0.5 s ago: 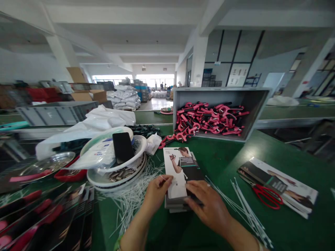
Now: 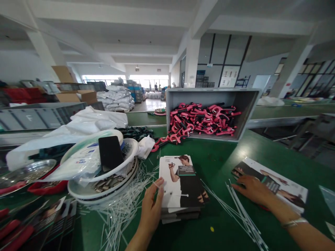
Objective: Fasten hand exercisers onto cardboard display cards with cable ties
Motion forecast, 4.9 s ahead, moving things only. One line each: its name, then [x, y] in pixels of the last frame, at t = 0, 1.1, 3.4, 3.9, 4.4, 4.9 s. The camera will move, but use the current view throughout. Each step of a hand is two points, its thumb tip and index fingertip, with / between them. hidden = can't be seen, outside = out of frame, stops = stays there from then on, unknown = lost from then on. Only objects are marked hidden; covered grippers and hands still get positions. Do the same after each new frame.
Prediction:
gray plastic crate: [210, 114] [210, 114] [210, 114] [214, 110] [216, 112] [221, 115]
red-handled scissors: hidden [254, 193] hidden hidden [243, 180] [243, 180]
left hand: [163, 190]/[163, 182] [169, 195]/[164, 181] unknown
right hand: [234, 186]/[238, 184] [265, 202]/[265, 192] unknown

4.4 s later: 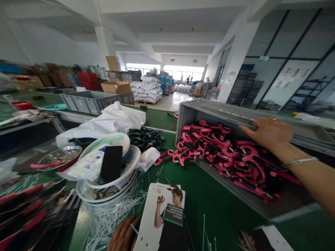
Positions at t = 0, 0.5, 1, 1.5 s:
gray plastic crate: [241, 150] [245, 155] [249, 152] [260, 156]
pile of pink and black hand exercisers: [228, 155] [228, 155] [239, 162] [232, 167]
left hand: [132, 240]/[139, 221] [148, 187]/[147, 182] [238, 115]/[233, 119] [212, 127]/[215, 125]
right hand: [241, 125]/[256, 128] outside outside unknown

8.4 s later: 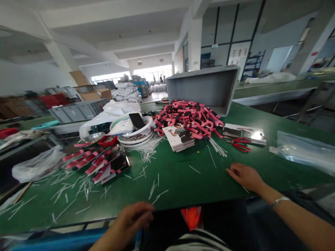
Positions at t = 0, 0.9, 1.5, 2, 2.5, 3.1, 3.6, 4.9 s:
printed cardboard display card: [178, 135] [175, 132] [177, 134] [177, 134] [177, 134] [175, 134] [174, 134] [171, 132]
pink and black hand exerciser: hidden hidden hidden hidden hidden hidden [189, 131] [173, 131]
stack of display cards: [181, 144] [177, 142] [177, 141] [177, 141] [178, 141] [173, 142] stops
right hand: [227, 170]/[235, 176] [185, 138]/[183, 133] [185, 136]/[186, 132] [189, 128]/[188, 129] [196, 141]/[196, 141] [191, 133]/[189, 133] [190, 134]/[187, 127] [176, 126]/[177, 131]

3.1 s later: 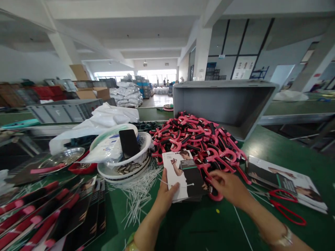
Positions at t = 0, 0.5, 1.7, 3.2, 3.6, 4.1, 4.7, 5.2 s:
pink and black hand exerciser: hidden [205, 172] [182, 176] [183, 181] [183, 181] [183, 181] [182, 179] [182, 178]
left hand: [177, 183]/[165, 170] [175, 183]/[164, 169] [166, 180]/[164, 170] [178, 166]/[185, 165] [177, 167]/[184, 166] [182, 166]/[183, 167] [181, 169]/[183, 167] [180, 173]/[179, 169]
right hand: [211, 184]/[206, 180] [207, 179]/[201, 163] [188, 173]/[189, 175] [180, 168]/[181, 172] [180, 169]/[182, 173] [180, 170]/[180, 169] [179, 169]/[177, 168] [183, 183]/[181, 186]

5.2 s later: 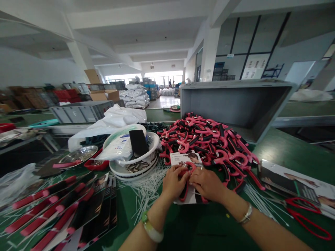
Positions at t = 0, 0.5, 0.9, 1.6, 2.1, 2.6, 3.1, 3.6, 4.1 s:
left hand: [188, 173]/[188, 169] [191, 171]/[187, 168] [173, 184]/[172, 182] [178, 183]/[183, 182] [179, 184]/[183, 182] [179, 184]/[183, 182] [178, 183]/[183, 182] [182, 183]/[184, 182] [182, 186]/[184, 179]
right hand: [192, 183]/[190, 186] [196, 186]/[194, 189] [192, 190]/[190, 191] [187, 181]/[187, 183] [188, 181]/[187, 183] [188, 181]/[187, 183] [188, 181]/[187, 184] [186, 183]/[183, 180] [194, 173]/[192, 176]

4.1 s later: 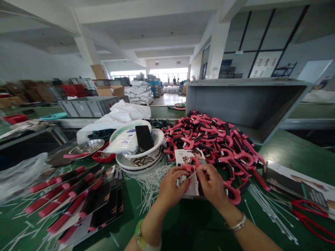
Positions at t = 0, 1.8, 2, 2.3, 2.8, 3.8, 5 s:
printed cardboard display card: [192, 172] [199, 175] [200, 175] [199, 174] [198, 174] hidden hidden
red-handled scissors: [305, 213] [329, 227] [288, 211] [230, 188] [214, 177] [214, 182] [308, 199]
pink and black hand exerciser: [192, 169] [200, 174] [201, 173] [201, 172] [199, 172] hidden hidden
left hand: [187, 181]/[189, 175] [191, 178]/[188, 173] [198, 176]/[197, 176] [197, 174]/[196, 179] [197, 174]/[197, 179] unknown
right hand: [200, 170]/[198, 172] [320, 226]/[296, 198] unknown

